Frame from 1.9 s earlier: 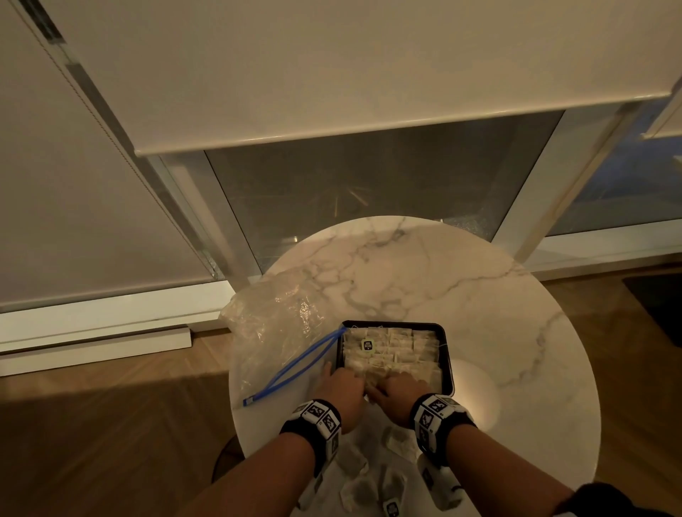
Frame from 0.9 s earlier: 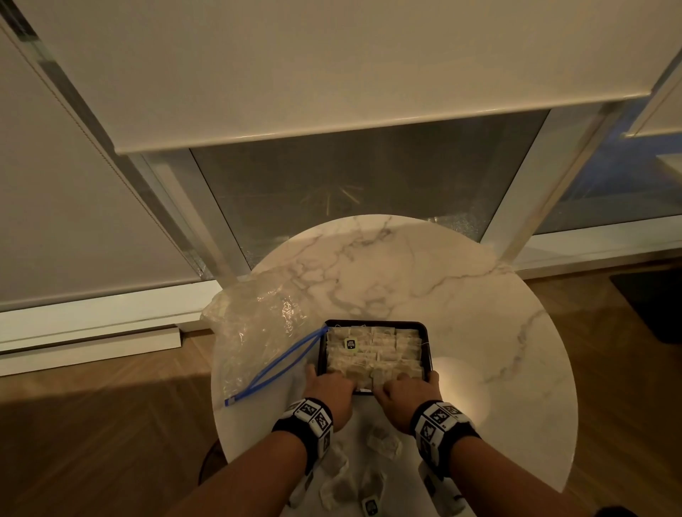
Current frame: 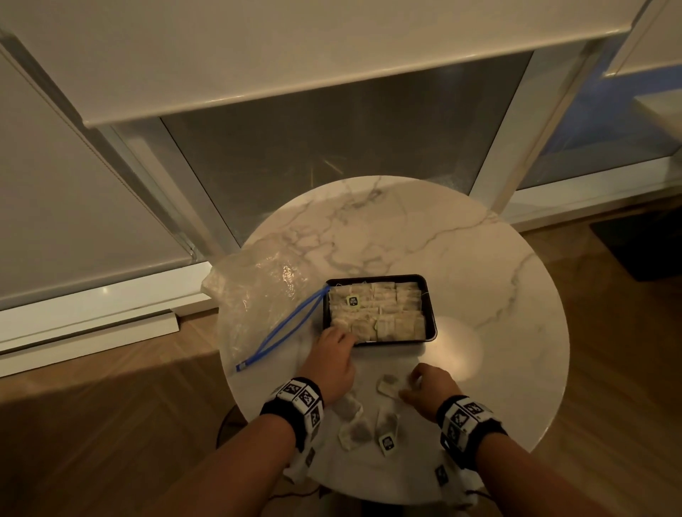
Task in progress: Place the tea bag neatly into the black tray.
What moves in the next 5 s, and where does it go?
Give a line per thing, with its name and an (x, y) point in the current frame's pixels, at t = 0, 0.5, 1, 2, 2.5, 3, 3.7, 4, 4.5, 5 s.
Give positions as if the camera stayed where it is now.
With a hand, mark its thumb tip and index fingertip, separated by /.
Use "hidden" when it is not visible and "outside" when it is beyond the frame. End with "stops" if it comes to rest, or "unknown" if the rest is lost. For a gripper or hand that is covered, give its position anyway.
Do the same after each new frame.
white tea bag: (391, 387) (391, 387) (373, 371) (420, 307) (404, 308) (391, 297) (406, 298) (406, 300) (409, 321) (411, 327)
left hand: (351, 356)/(359, 338) (332, 373)/(340, 364) (360, 358)/(362, 337) (394, 293)/(399, 286) (414, 309)/(413, 315) (405, 300)/(403, 305) (424, 302)/(423, 301) (415, 302)/(414, 312) (411, 322)/(410, 315) (410, 329)/(411, 320)
right hand: (398, 391)/(410, 380) (393, 384)/(405, 387) (382, 369)/(380, 361) (432, 290)/(432, 292) (409, 305)/(415, 310) (403, 295)/(403, 301) (418, 294)/(420, 298) (434, 295)/(436, 293) (456, 319)/(456, 319) (436, 327)/(438, 321)

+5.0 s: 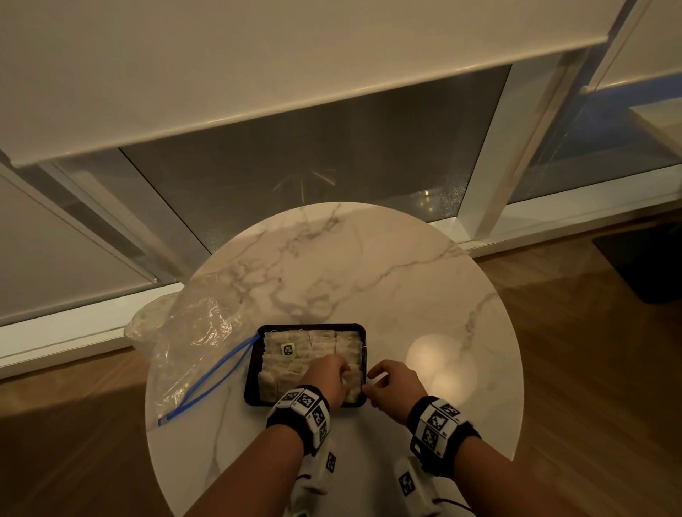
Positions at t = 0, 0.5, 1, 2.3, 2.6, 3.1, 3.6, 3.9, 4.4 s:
tea bag with dark tag: (305, 501) (305, 501) (305, 501) (305, 501) (305, 501) (305, 501) (299, 506) (296, 504) (294, 422)
white tea bag: (267, 472) (267, 472) (267, 472) (267, 472) (267, 472) (267, 472) (264, 476) (261, 479) (241, 494)
left hand: (343, 383)/(347, 372) (364, 385)/(358, 402) (364, 393)/(360, 406) (315, 394)/(317, 393) (281, 425)/(279, 427) (259, 471)/(259, 446) (258, 480)/(266, 448) (255, 477)/(264, 454) (277, 437)/(284, 427)
right hand: (364, 387)/(369, 379) (369, 387)/(368, 382) (365, 386)/(366, 381) (366, 385)/(371, 393) (333, 427)/(338, 439) (305, 490)/(312, 474) (306, 495)/(306, 484) (301, 491)/(299, 490) (299, 435)/(309, 418)

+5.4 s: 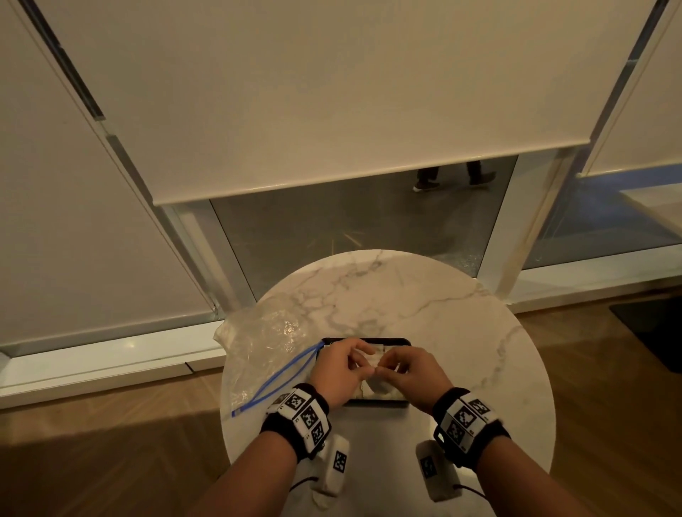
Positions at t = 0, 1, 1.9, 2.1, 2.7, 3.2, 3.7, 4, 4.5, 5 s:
tea bag with dark tag: (376, 373) (373, 365) (364, 361) (369, 375) (360, 388) (367, 384) (364, 382) stops
left hand: (373, 369)/(375, 353) (371, 362)/(372, 359) (363, 359)/(362, 352) (339, 364)/(338, 356) (333, 379)/(334, 367) (367, 389)/(363, 397) (365, 394)/(360, 406) (362, 395)/(359, 408) (327, 412)/(326, 412) (330, 459)/(330, 434)
right hand: (375, 369)/(380, 372) (378, 358)/(378, 359) (363, 364)/(361, 361) (374, 369)/(372, 374) (371, 390)/(367, 387) (378, 380)/(376, 380) (365, 387)/(370, 403) (361, 385)/(368, 406) (340, 406)/(336, 407) (336, 480)/(343, 465)

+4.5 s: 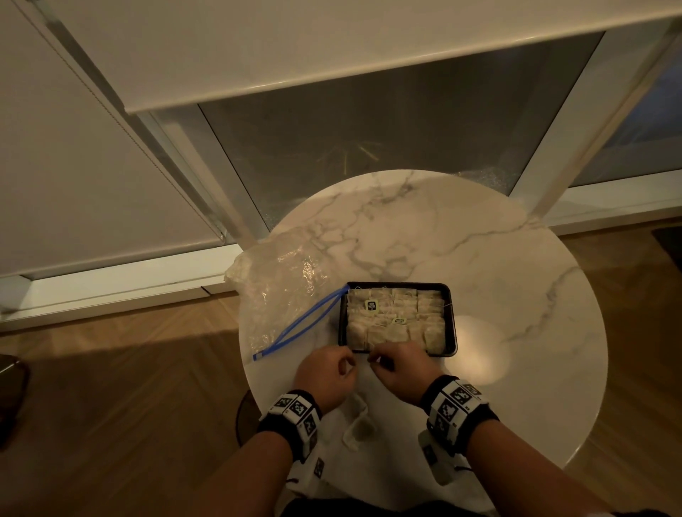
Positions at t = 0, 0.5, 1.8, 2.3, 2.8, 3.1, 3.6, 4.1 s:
white tea bag: (354, 406) (352, 401) (342, 348) (354, 340) hidden hidden hidden hidden
white tea bag: (359, 432) (356, 433) (391, 364) (412, 342) (407, 334) (417, 329) (432, 333) (435, 337)
left hand: (357, 365)/(356, 364) (360, 407)/(359, 381) (342, 342)/(347, 338) (357, 335)/(356, 321) (416, 338)/(413, 342) (423, 336)/(413, 350) (428, 326)/(426, 340) (424, 331)/(418, 340)
right hand: (373, 362)/(367, 361) (367, 427)/(373, 411) (386, 354)/(385, 360) (420, 327)/(421, 330) (411, 330)/(415, 333) (424, 321)/(426, 323) (466, 323)/(464, 320) (464, 330)/(460, 328)

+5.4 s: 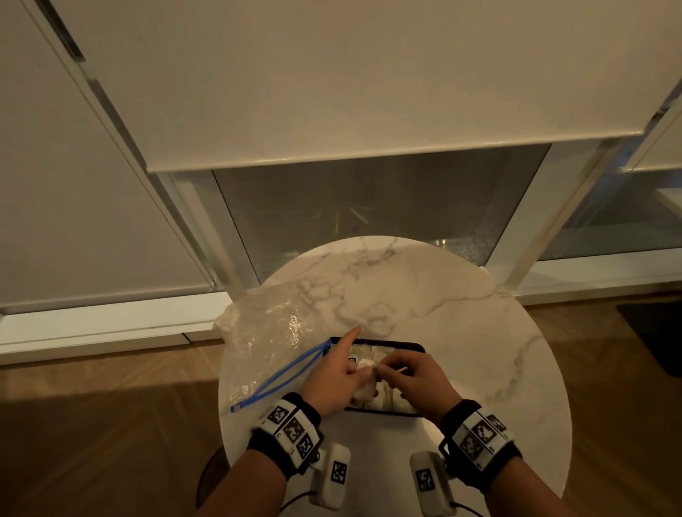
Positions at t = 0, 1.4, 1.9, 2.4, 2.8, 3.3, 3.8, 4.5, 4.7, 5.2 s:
white tea bag: hidden hidden hidden hidden hidden (337, 378) (350, 388) (341, 384) stops
white tea bag: (367, 379) (335, 382) (372, 370) (382, 377) (389, 382) (397, 388) (404, 394) (402, 389) stops
left hand: (371, 368)/(358, 324) (342, 387)/(348, 380) (332, 366)/(336, 356) (344, 394)/(349, 376) (346, 395)/(346, 400) (339, 381)/(340, 386) (349, 386)/(348, 389) (376, 409)/(369, 402) (373, 408)/(367, 404) (365, 408)/(362, 401)
right hand: (377, 367)/(377, 374) (331, 381)/(334, 384) (372, 364)/(375, 371) (345, 390)/(344, 392) (341, 384)/(343, 386) (399, 370)/(396, 363) (398, 409)/(399, 404) (393, 407)/(394, 408) (395, 408)/(396, 412) (394, 407)/(389, 405)

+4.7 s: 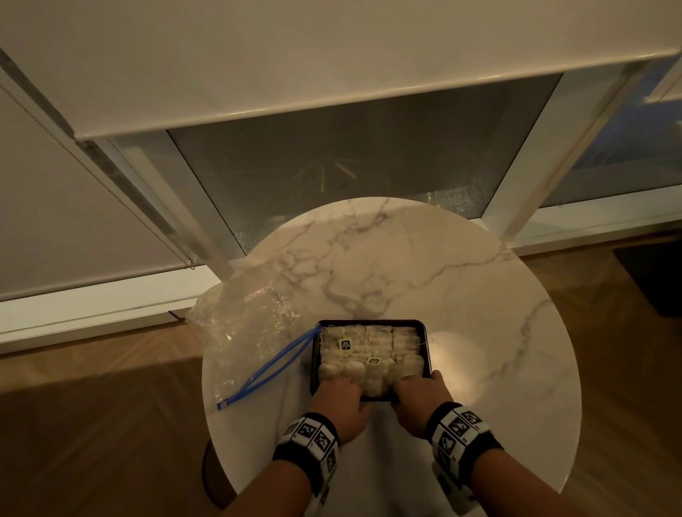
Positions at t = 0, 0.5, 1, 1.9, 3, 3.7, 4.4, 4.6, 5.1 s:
left hand: (372, 398)/(365, 391) (363, 397)/(360, 387) (357, 398)/(355, 393) (364, 397)/(356, 391) (355, 398)/(343, 384) (350, 401)/(345, 391) (348, 398)/(344, 388) (355, 398)/(350, 393) (368, 389)/(361, 381)
right hand: (395, 395)/(396, 397) (395, 395)/(389, 391) (394, 396)/(391, 392) (385, 397)/(382, 392) (391, 383)/(399, 391) (383, 387)/(386, 395) (359, 399)/(357, 389) (381, 384)/(386, 392) (388, 384)/(391, 390)

